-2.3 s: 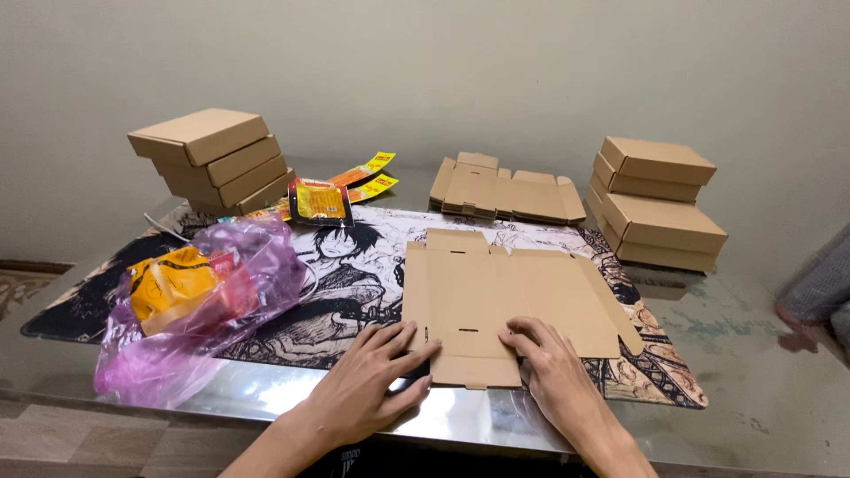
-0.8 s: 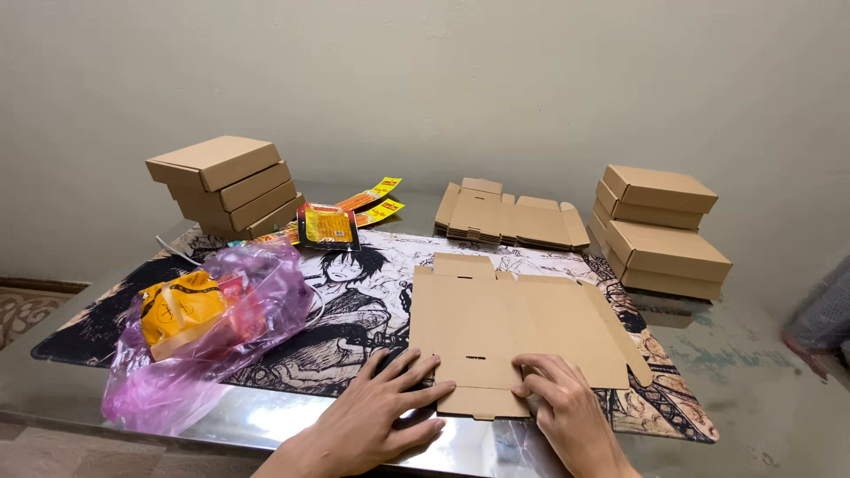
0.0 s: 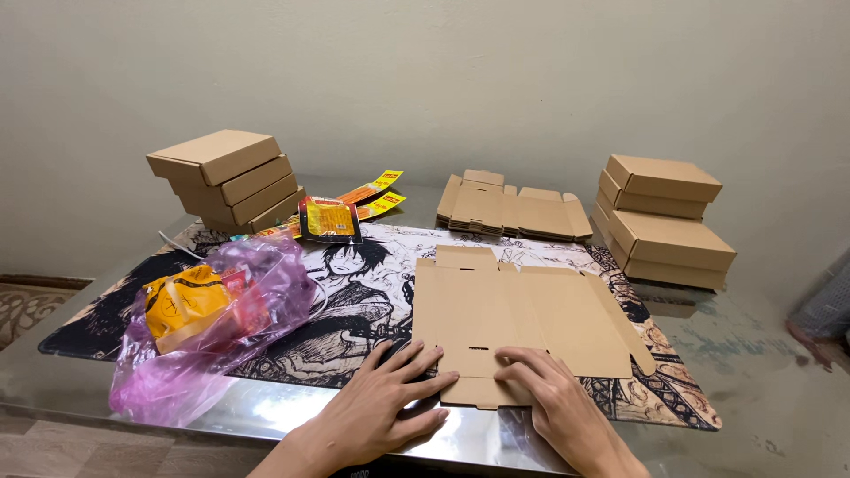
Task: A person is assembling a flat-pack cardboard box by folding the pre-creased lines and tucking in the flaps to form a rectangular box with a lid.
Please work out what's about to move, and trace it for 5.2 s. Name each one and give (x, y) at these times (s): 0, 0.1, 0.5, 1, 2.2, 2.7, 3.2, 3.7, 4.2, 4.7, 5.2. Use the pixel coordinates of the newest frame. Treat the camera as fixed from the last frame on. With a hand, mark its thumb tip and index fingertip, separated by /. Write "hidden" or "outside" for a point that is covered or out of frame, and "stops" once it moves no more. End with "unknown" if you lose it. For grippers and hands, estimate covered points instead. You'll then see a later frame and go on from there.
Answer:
flat brown cardboard box blank: (521, 323) (520, 323) (521, 324) (527, 339) (516, 361) (512, 368) stops
left hand: (445, 415)/(459, 377) (444, 416)/(460, 378) (446, 416)/(459, 380) (446, 412)/(452, 390) (441, 317)/(425, 291) (437, 308)/(428, 302) (451, 311)/(443, 288) (449, 307)/(445, 285) (460, 306)/(443, 283) (472, 311)/(457, 283) (488, 314)/(484, 294)
right hand: (539, 395)/(500, 379) (539, 397)/(491, 377) (536, 395)/(493, 386) (510, 393)/(506, 397) (455, 381)/(454, 372) (470, 316)/(469, 300) (458, 308)/(464, 300) (453, 305)/(461, 300) (473, 312)/(468, 308) (504, 323)/(476, 303) (519, 321)/(500, 307)

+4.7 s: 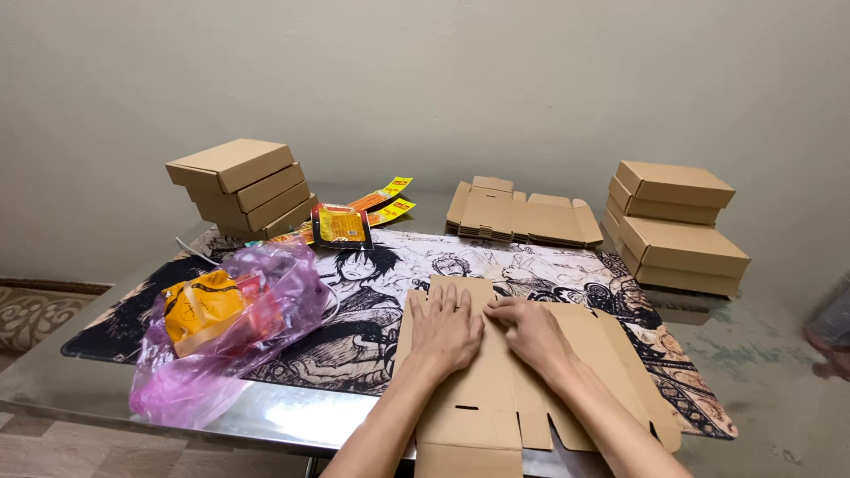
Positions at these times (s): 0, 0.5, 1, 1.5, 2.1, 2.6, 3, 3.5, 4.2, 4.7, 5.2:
left hand: (482, 315)/(466, 288) (498, 318)/(494, 299) (521, 324)/(494, 300) (525, 327)/(513, 305) (541, 332)/(530, 313) (566, 344)/(545, 313) (567, 343)/(551, 323) (562, 339)/(551, 331) (553, 332)/(544, 336) stops
right hand: (514, 328)/(485, 308) (529, 326)/(510, 312) (529, 324)/(516, 319) (546, 322)/(537, 321) (560, 327)/(547, 320) (581, 324)/(570, 323) (623, 331)/(605, 320) (627, 332)/(606, 322) (613, 331)/(602, 322) (605, 330)/(602, 322) (620, 349)/(606, 336)

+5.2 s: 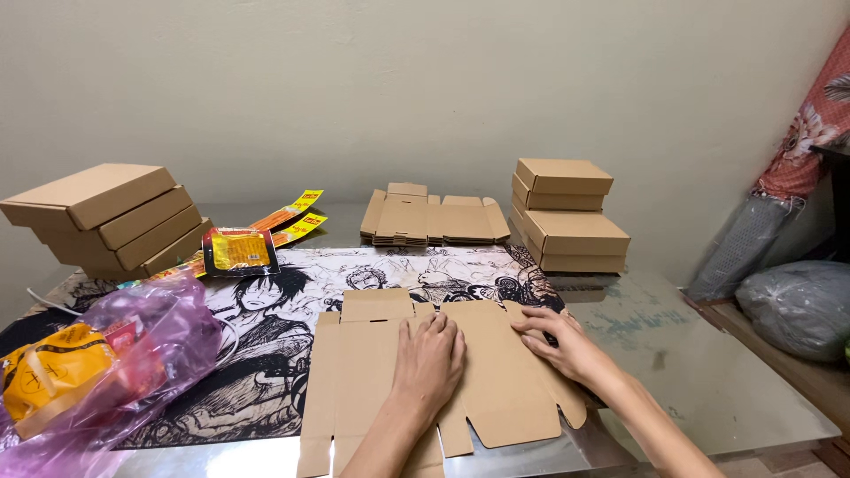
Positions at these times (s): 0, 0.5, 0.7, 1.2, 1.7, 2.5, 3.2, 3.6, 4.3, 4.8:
left hand: (460, 335)/(454, 338) (459, 335)/(454, 336) (459, 336)/(454, 337) (459, 336)/(454, 337) (458, 337)/(453, 341) (459, 337)/(454, 341) (459, 339)/(453, 327) (461, 341)/(454, 328) (472, 359)/(456, 325) (453, 351)/(440, 341)
right hand: (526, 338)/(513, 327) (539, 362)/(525, 349) (548, 376)/(529, 358) (556, 398)/(538, 377) (571, 421)/(547, 384) (542, 402)/(530, 355) (486, 417)/(469, 352) (493, 417)/(476, 320) (493, 414)/(492, 315) (501, 415)/(494, 314)

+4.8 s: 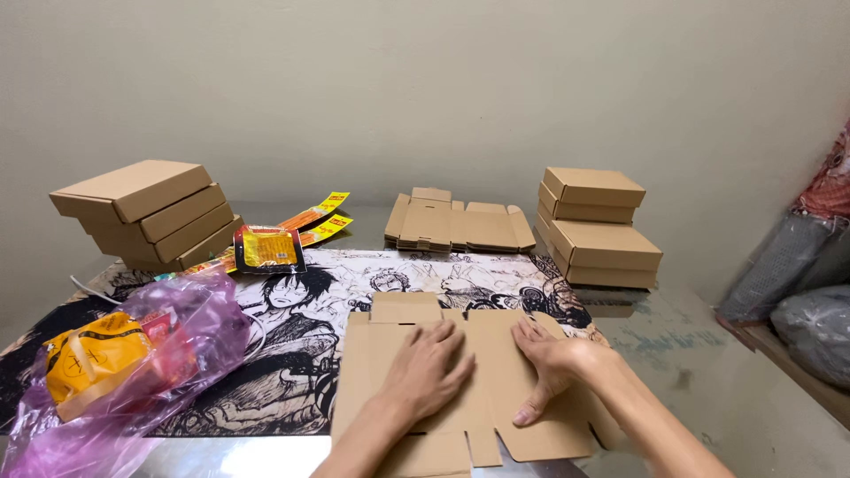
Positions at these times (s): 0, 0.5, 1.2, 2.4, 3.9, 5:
left hand: (475, 357)/(461, 346) (412, 359)/(403, 331) (412, 358)/(403, 326) (411, 359)/(402, 328) (400, 353)/(400, 336) (398, 351)/(394, 322)
right hand: (522, 425)/(516, 322) (539, 427)/(487, 324) (487, 422)/(453, 323) (452, 398)/(438, 300) (408, 395)/(398, 323) (396, 435)/(399, 331)

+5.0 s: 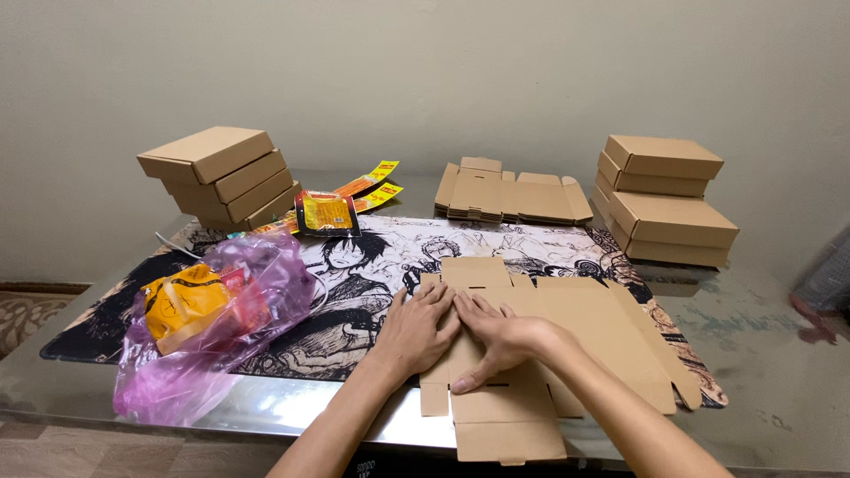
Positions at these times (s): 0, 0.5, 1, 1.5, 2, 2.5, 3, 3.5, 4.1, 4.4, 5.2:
flat brown cardboard box blank: (542, 344) (537, 335) (521, 327) (519, 326) stops
left hand: (458, 317)/(453, 289) (461, 306)/(455, 280) (461, 375)/(452, 331) (459, 375)/(450, 329) (465, 381)/(447, 330) (462, 380)/(457, 336) stops
right hand: (458, 393)/(458, 298) (510, 370)/(509, 307) (487, 354)/(493, 301) (499, 382)/(499, 320) (500, 366)/(501, 324) (502, 334)/(515, 299) (499, 294)/(517, 267) (547, 291)/(541, 273) (589, 295)/(585, 279) (581, 291)/(583, 288) (606, 329)/(602, 304)

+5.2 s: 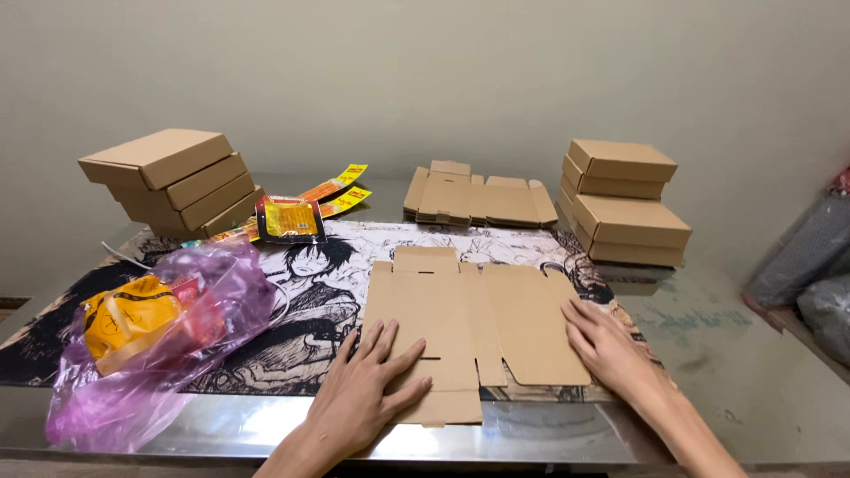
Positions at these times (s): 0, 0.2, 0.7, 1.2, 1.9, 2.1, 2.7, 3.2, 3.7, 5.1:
flat brown cardboard box blank: (478, 328) (478, 325) (478, 327) (477, 327) (479, 326) (478, 326) (480, 326) (518, 340) (518, 339) (501, 338)
left hand: (426, 385)/(425, 342) (426, 382)/(424, 341) (428, 383)/(421, 343) (428, 384)/(414, 339) (427, 386)/(408, 335) (429, 386)/(409, 335) (432, 389)/(412, 334) (418, 380)/(428, 362) (419, 382)/(427, 364) (422, 380)/(420, 353)
right hand: (568, 328)/(565, 303) (582, 349)/(575, 322) (604, 362)/(606, 366) (598, 369)/(603, 374) (568, 369)/(576, 373) (546, 370)/(552, 372) (501, 368)/(485, 343) (531, 375)/(521, 354) (478, 316)/(486, 288) (397, 293)/(402, 272)

